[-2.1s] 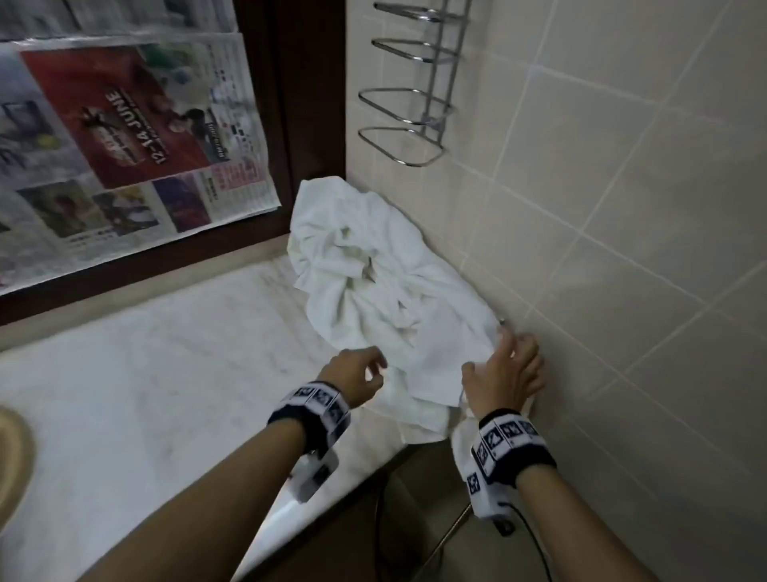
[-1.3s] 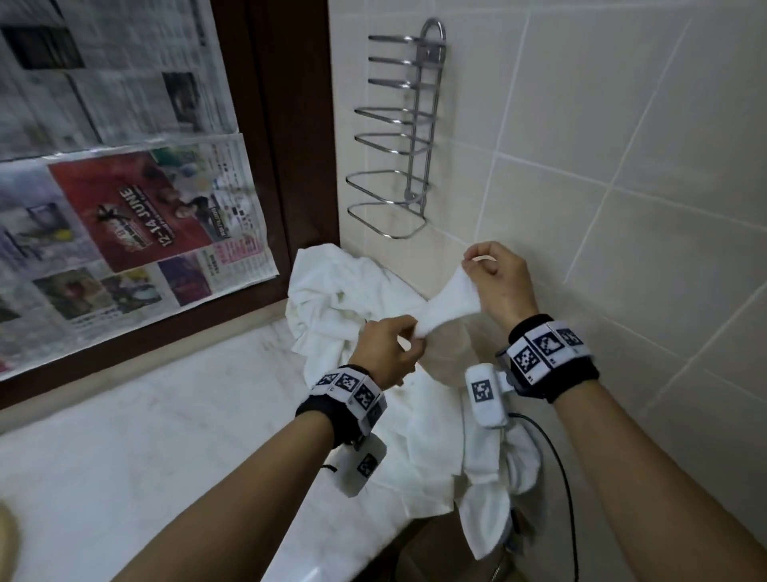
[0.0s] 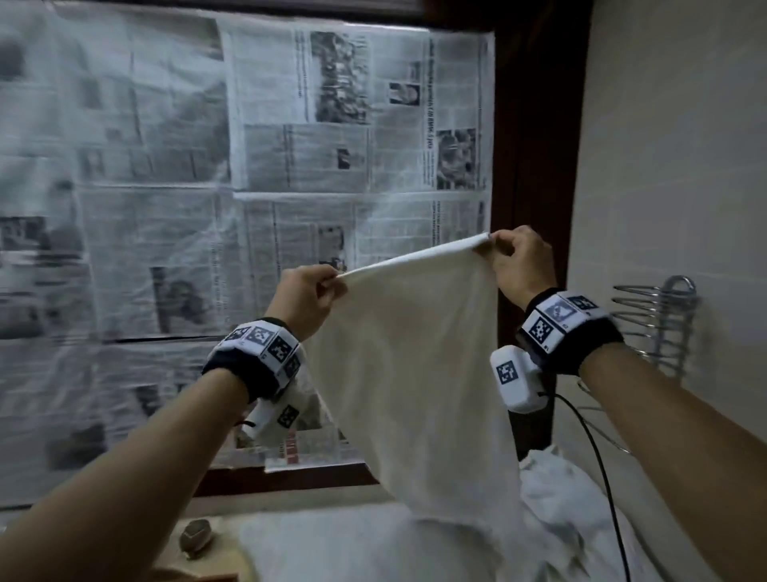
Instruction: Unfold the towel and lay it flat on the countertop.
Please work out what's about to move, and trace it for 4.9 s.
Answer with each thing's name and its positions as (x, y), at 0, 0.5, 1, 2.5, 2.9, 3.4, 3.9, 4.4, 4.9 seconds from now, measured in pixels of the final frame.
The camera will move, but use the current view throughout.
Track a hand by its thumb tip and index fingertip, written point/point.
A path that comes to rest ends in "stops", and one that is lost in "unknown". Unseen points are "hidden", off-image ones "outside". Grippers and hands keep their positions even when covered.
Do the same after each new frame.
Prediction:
white hand towel: (419, 384) (391, 438) (379, 429) outside outside outside outside outside outside
left hand: (336, 285)/(333, 297) (256, 286)/(239, 309) (251, 210)/(252, 231) outside outside outside outside outside outside
right hand: (484, 242)/(484, 244) (487, 251)/(483, 253) (503, 226)/(496, 244) outside outside outside outside outside outside

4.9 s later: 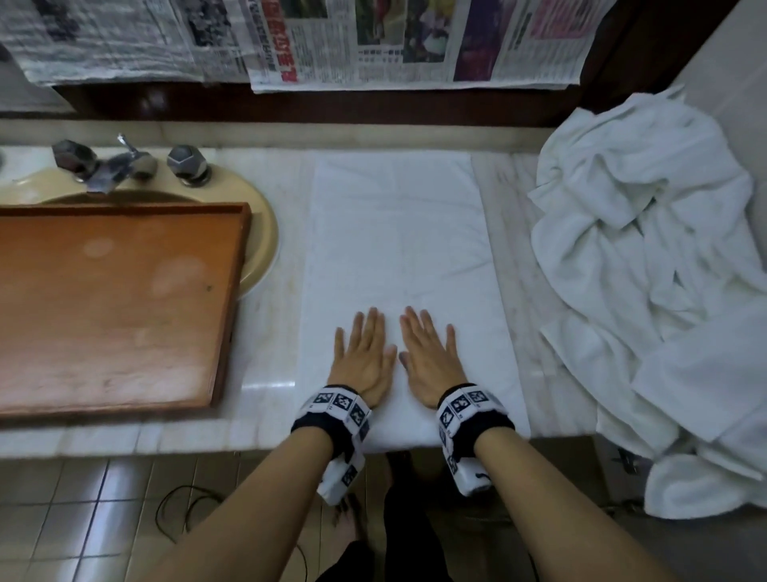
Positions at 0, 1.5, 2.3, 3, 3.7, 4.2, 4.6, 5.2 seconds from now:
white hand towel: (401, 288) (404, 262) (399, 252) (399, 249) (400, 256) (405, 290) (405, 288) (401, 297)
left hand: (391, 346)/(378, 313) (373, 194)/(354, 186) (367, 168)/(345, 163) (368, 164)/(364, 155) (389, 196)/(381, 178) (401, 265)/(396, 245) (403, 311)/(399, 287) (345, 342)/(326, 315)
right hand: (402, 351)/(406, 315) (435, 213)/(452, 190) (431, 185)/(450, 168) (416, 182)/(416, 159) (404, 217)/(408, 190) (408, 288)/(407, 257) (420, 326)/(418, 289) (449, 347)/(465, 313)

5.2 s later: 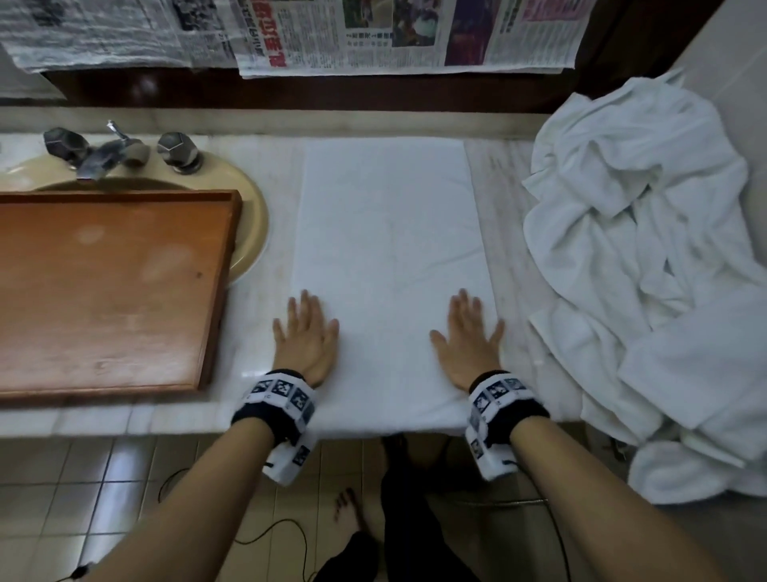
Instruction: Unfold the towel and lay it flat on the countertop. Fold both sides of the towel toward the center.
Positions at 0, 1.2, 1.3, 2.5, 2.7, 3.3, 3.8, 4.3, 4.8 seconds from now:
white hand towel: (389, 282) (391, 279) (392, 282) (398, 267) (395, 268) (396, 281) (382, 267) (375, 257) (346, 264)
left hand: (332, 326)/(315, 299) (361, 284)/(347, 260) (367, 279)/(358, 255) (381, 201)/(372, 189) (351, 197)/(344, 180) (336, 200)/(325, 178) (406, 179)/(400, 215) (396, 175)/(390, 186) (305, 205)/(311, 222)
right hand: (436, 332)/(454, 298) (429, 292)/(441, 260) (419, 289)/(423, 259) (405, 215)/(410, 192) (425, 198)/(432, 177) (459, 150)/(455, 152) (390, 122)/(383, 122) (395, 107)/(383, 112) (327, 127)/(325, 131)

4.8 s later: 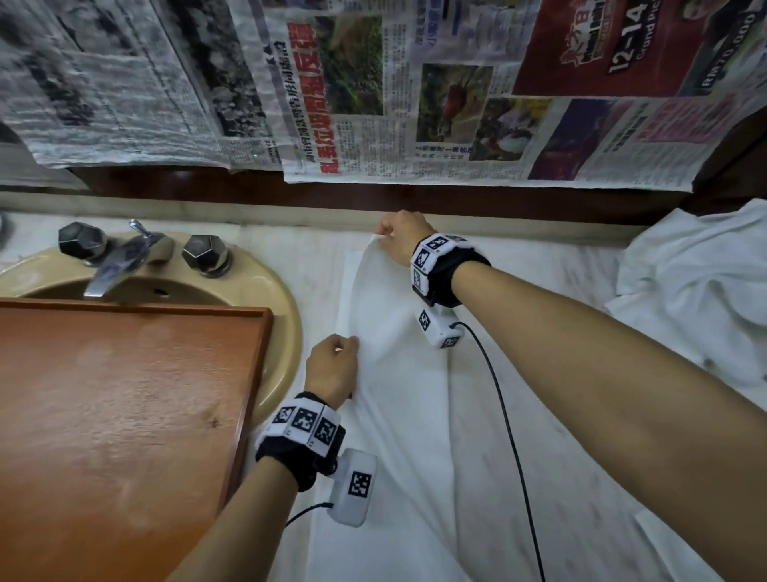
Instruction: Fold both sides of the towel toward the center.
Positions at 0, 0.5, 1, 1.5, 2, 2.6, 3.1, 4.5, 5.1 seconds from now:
white hand towel: (395, 414) (390, 402) (392, 395) (389, 403) (388, 419) (392, 459) (386, 480) (379, 509) (375, 506)
left hand: (350, 337)/(355, 358) (342, 330)/(341, 342) (329, 336)/(332, 346) (338, 340)/(334, 355) (338, 345)/(330, 354) (391, 518)/(408, 505) outside outside outside
right hand: (381, 239)/(377, 240) (380, 256)/(370, 255) (368, 254)/(371, 246) (372, 306)/(363, 273) (402, 353)/(395, 313) (434, 490)/(420, 454) (430, 567)/(428, 459) outside/(458, 572) outside

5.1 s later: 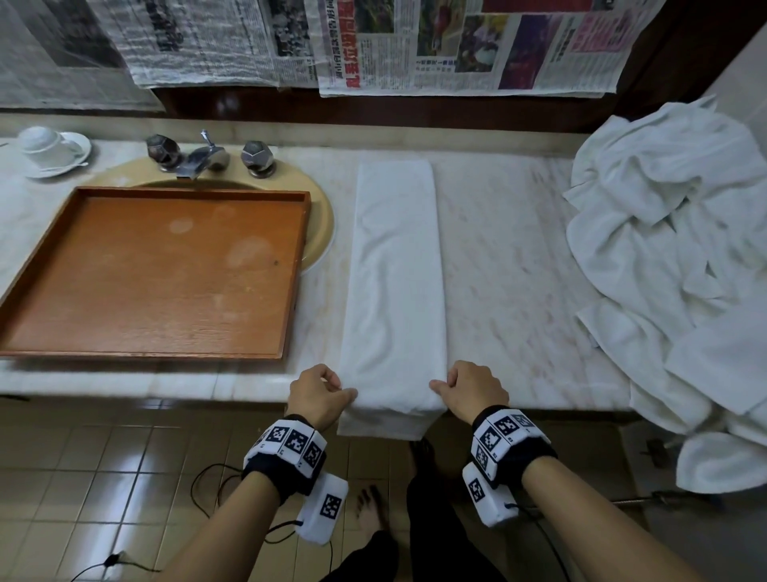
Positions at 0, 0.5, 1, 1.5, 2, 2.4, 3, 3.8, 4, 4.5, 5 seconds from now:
white hand towel: (394, 294) (397, 290) (395, 288) (393, 284) (391, 278) (392, 281) (396, 278) (397, 270) (401, 266) (404, 259) (407, 267)
left hand: (354, 393)/(339, 389) (351, 382)/(341, 382) (348, 379)/(344, 382) (346, 368)/(343, 380) (346, 342)/(342, 354) (346, 317)/(333, 319) (384, 238)/(359, 233) (387, 218)/(377, 204) (387, 237)/(379, 214) (389, 192)/(383, 170) (397, 260)/(391, 235)
right hand: (429, 379)/(449, 383) (367, 352)/(340, 347) (352, 319)/(347, 326) (350, 302)/(344, 312) (355, 283)/(343, 293) (378, 273)/(372, 255) (415, 260)/(421, 239) (418, 246)/(427, 222) (418, 239)/(430, 215) (421, 194)/(426, 175) (429, 267)/(437, 239)

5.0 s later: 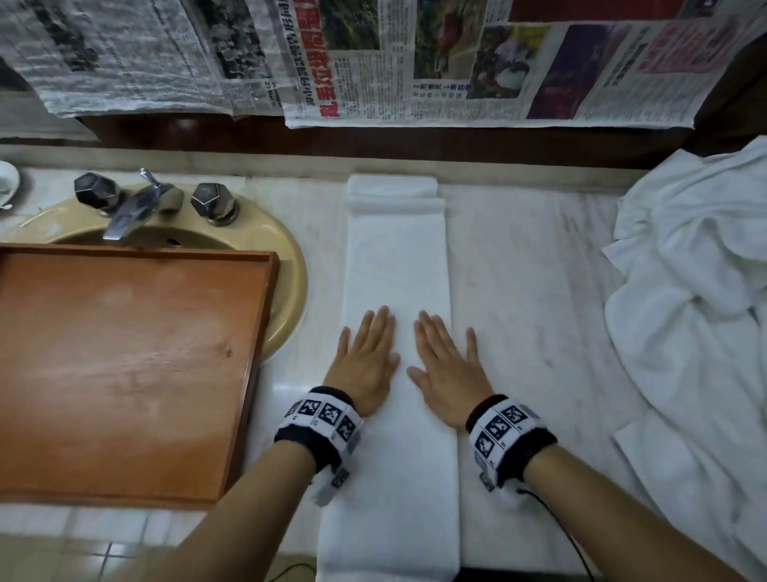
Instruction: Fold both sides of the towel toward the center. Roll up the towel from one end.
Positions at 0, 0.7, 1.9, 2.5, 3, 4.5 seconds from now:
white hand towel: (395, 360) (391, 380) (392, 336) (390, 352) (389, 361) (387, 390)
left hand: (382, 352)/(376, 314) (379, 448)/(376, 400) (380, 342)/(371, 303) (341, 449)/(335, 402) (371, 489)/(366, 426) (301, 504)/(308, 510)
right hand: (423, 360)/(436, 319) (401, 457)/(414, 407) (406, 355)/(417, 315) (431, 446)/(453, 402) (396, 484)/(409, 425) (410, 544)/(401, 534)

